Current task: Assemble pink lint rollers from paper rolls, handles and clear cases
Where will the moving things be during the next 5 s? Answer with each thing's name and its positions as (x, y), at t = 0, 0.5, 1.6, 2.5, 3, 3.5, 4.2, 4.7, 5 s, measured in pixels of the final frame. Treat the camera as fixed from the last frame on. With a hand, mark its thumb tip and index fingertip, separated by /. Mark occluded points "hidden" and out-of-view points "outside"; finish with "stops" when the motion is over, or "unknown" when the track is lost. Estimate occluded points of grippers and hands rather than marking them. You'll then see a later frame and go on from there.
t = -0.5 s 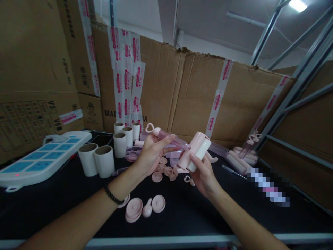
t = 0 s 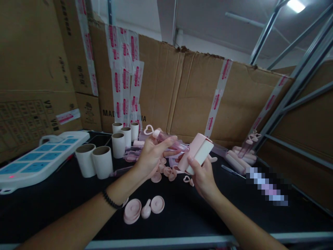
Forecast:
clear purple handle with heart loop: (170, 140) (169, 141) (156, 135) (136, 132) (132, 131) (132, 126) (137, 124) (140, 125) (143, 125)
pink roller head with paper roll: (196, 153) (196, 153) (184, 150) (162, 139) (159, 139) (163, 140) (168, 143) (170, 144) (171, 146)
clear purple case: hidden hidden hidden (176, 151) (193, 138) (184, 143) (180, 152) stops
left hand: (178, 139)/(166, 140) (181, 141)/(169, 142) (177, 140)/(176, 142) (151, 126)/(157, 131) (149, 125)/(153, 130) (152, 124)/(152, 132) (156, 127)/(158, 134) (159, 129)/(161, 134) (162, 131)/(163, 136)
right hand: (188, 157)/(188, 151) (188, 157)/(188, 153) (190, 149)/(184, 141) (176, 160)/(177, 150) (193, 129)/(190, 138) (196, 135)/(181, 139) (182, 147)/(184, 141) (182, 149)/(183, 142) (181, 151)/(183, 143)

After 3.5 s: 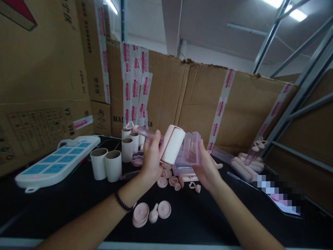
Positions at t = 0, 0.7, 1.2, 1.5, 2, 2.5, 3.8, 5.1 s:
clear purple handle with heart loop: (144, 132) (148, 130) (151, 131) (154, 131) (160, 135) (183, 122) (233, 149) (239, 151)
pink roller head with paper roll: (172, 145) (176, 148) (178, 149) (179, 151) (184, 154) (193, 145) (232, 162) hidden
clear purple case: (191, 149) (187, 157) (188, 158) (188, 159) (187, 159) (196, 151) (231, 165) hidden
left hand: (161, 130)/(161, 138) (165, 133)/(166, 139) (167, 135)/(169, 140) (170, 136)/(171, 141) (177, 141)/(177, 142) (191, 154)/(185, 142) (186, 150)/(186, 149) (174, 151)/(177, 153)
right hand: (202, 141)/(188, 144) (189, 153)/(190, 147) (189, 155)/(190, 147) (188, 156)/(190, 148) (187, 155)/(189, 148) (199, 150)/(199, 146) (233, 165)/(237, 160) (214, 152)/(213, 152)

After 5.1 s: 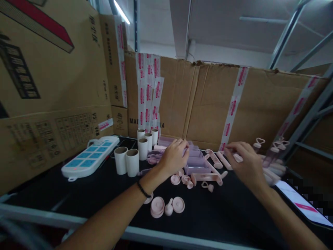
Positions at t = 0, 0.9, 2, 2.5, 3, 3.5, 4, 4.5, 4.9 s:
white paper roll: (133, 162) (147, 129) (170, 127) (171, 130) (174, 134) (184, 138) (185, 138) (184, 139) (191, 146)
round pink end cap: (178, 204) (178, 204) (178, 204) (178, 203) (195, 154) (197, 145) (197, 141) (191, 148) (189, 160)
right hand: (226, 151)/(225, 151) (159, 130)/(161, 131) (186, 191)/(182, 178) (182, 211)/(177, 199) (197, 162)/(194, 153) (195, 150)/(195, 143) (197, 145)/(197, 135) (190, 152)/(191, 138) (184, 164)/(200, 131)

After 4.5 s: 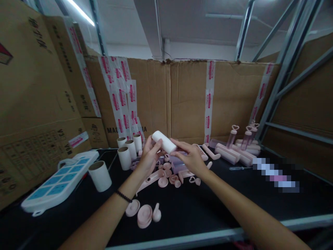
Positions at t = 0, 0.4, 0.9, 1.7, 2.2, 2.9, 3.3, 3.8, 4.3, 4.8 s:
white paper roll: (164, 142) (170, 147) (176, 146) (145, 135) (146, 135) (148, 135) (151, 135) (164, 140) stops
round pink end cap: (173, 149) (172, 162) (174, 160) hidden hidden hidden hidden hidden hidden hidden
round pink end cap: (163, 182) (163, 182) (163, 182) (163, 182) (161, 190) (162, 190) (168, 162) (181, 140) stops
left hand: (163, 140)/(159, 136) (171, 145)/(169, 137) (178, 153)/(178, 143) (138, 137)/(144, 138) (139, 136)/(144, 138) (140, 137)/(145, 138) (143, 136)/(146, 138) (158, 138)/(157, 139) (160, 138)/(158, 138) (160, 138)/(156, 136)
right hand: (172, 153)/(171, 139) (167, 167)/(177, 131) (170, 161)/(181, 129) (167, 182)/(164, 181) (162, 196)/(162, 193) (162, 198)/(161, 184) (170, 171)/(168, 161) (180, 145)/(182, 137) (181, 144)/(178, 133) (181, 144)/(179, 132)

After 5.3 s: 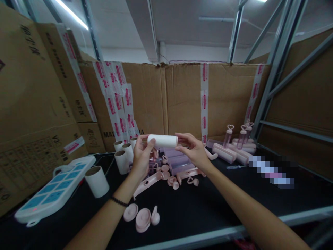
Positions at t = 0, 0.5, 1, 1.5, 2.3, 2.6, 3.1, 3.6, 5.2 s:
white paper roll: (162, 142) (169, 156) (170, 156) (164, 146) (147, 145) (148, 146) (159, 145) (174, 154) (171, 158)
round pink end cap: (177, 141) (169, 172) (170, 173) (164, 158) (147, 157) (148, 157) (163, 155) (178, 166) hidden
pink roller frame: (190, 173) hidden hidden hidden (190, 174) (189, 170) (194, 147) (184, 155) (181, 161)
left hand: (155, 140)/(151, 138) (166, 145)/(166, 138) (168, 148)/(168, 140) (164, 148)/(160, 133) (145, 142)/(149, 139) (145, 143)/(150, 141) (159, 144)/(154, 134) (176, 154)/(167, 143) (177, 155)/(171, 144)
right hand: (175, 150)/(176, 135) (165, 179)/(172, 135) (165, 176)/(172, 134) (168, 164)/(175, 133) (186, 178)/(186, 176) (183, 171)/(184, 169) (187, 139)/(187, 138) (183, 138)/(181, 147) (180, 140)/(177, 148)

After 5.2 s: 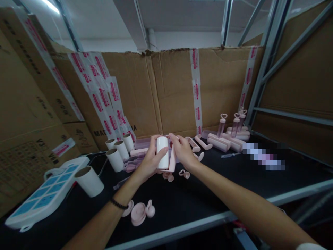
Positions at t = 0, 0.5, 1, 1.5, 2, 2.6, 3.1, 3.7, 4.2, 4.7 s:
white paper roll: (162, 153) (165, 152) (167, 154) (168, 155) (169, 156) (165, 155) (138, 147) (140, 146) (133, 150) (131, 149)
pink roller frame: (172, 156) (173, 155) (174, 157) (174, 159) (174, 159) (173, 157) (142, 144) (148, 143) (139, 144) (136, 144)
left hand: (168, 149)/(162, 139) (170, 149)/(164, 133) (171, 156)/(161, 131) (173, 159)/(163, 133) (173, 160)/(164, 134) (171, 154)/(164, 133) (130, 137)/(153, 133) (145, 140)/(142, 136) (130, 137)/(134, 138) (127, 137)/(133, 138)
right hand: (171, 134)/(169, 142) (172, 133)/(172, 141) (177, 138)/(174, 143) (179, 140)/(175, 145) (179, 141)/(175, 146) (180, 141)/(172, 145) (174, 144)/(164, 142) (169, 142)/(169, 148) (160, 157)/(160, 157) (154, 162)/(152, 157)

